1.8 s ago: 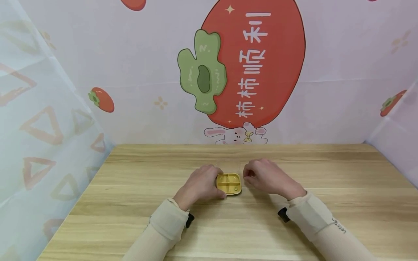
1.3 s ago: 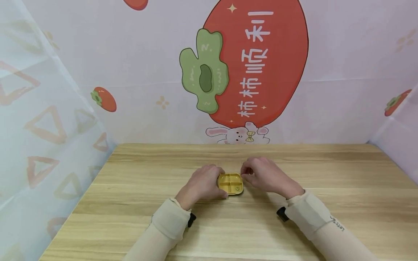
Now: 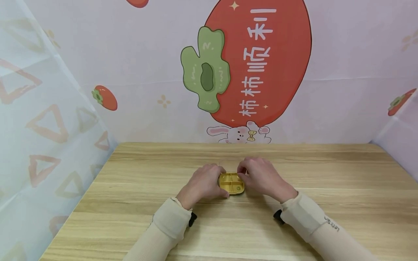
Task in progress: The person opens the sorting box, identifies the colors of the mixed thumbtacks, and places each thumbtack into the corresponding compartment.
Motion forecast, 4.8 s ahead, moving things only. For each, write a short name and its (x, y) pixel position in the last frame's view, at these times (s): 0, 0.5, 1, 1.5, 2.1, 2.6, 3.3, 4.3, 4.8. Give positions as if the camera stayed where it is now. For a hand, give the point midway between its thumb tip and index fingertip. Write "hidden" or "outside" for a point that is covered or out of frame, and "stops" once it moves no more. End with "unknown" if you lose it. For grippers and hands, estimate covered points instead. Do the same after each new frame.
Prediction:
right hand: (236, 176) (235, 178) (234, 179) (235, 179) (235, 178) (240, 176) (254, 171) unknown

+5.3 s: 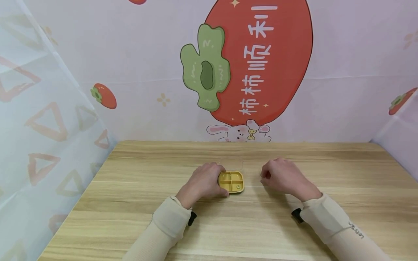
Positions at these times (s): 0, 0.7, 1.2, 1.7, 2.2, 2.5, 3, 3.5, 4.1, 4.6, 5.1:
red thumbtack: (262, 181) (262, 182) (262, 181) (261, 181) (261, 181) (261, 181) (257, 179) (252, 175) (246, 176) (238, 178) hidden
right hand: (261, 181) (262, 182) (262, 182) (263, 182) (262, 182) (261, 181) (256, 181) (252, 178) (245, 178) (237, 180) unknown

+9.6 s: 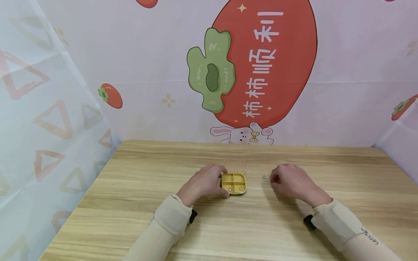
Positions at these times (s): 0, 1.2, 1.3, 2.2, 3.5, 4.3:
dark thumbtack: (272, 183) (271, 183) (271, 183) (261, 176) (235, 179) (230, 178)
right hand: (271, 185) (277, 183) (276, 183) (260, 179) (233, 181) (227, 180)

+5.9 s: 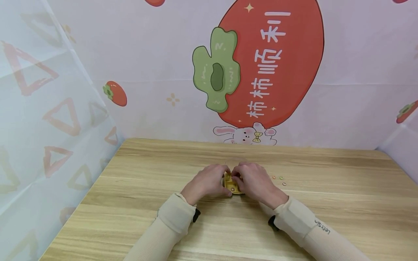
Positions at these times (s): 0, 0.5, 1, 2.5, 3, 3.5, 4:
right hand: (229, 179) (229, 179) (235, 177) (274, 174) (278, 181) stops

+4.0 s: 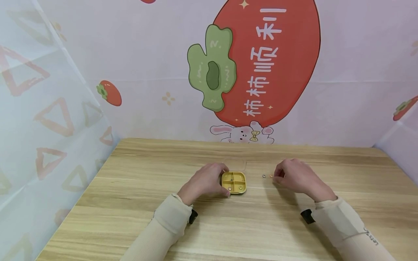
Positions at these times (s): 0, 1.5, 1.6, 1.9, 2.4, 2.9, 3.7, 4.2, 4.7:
silvery thumbtack: (281, 183) (281, 183) (281, 183) (281, 183) (281, 182) (281, 182) (269, 179) (260, 174) (246, 179)
right hand: (273, 181) (278, 182) (278, 182) (278, 182) (281, 184) (280, 183) (269, 181) (260, 176) (245, 180)

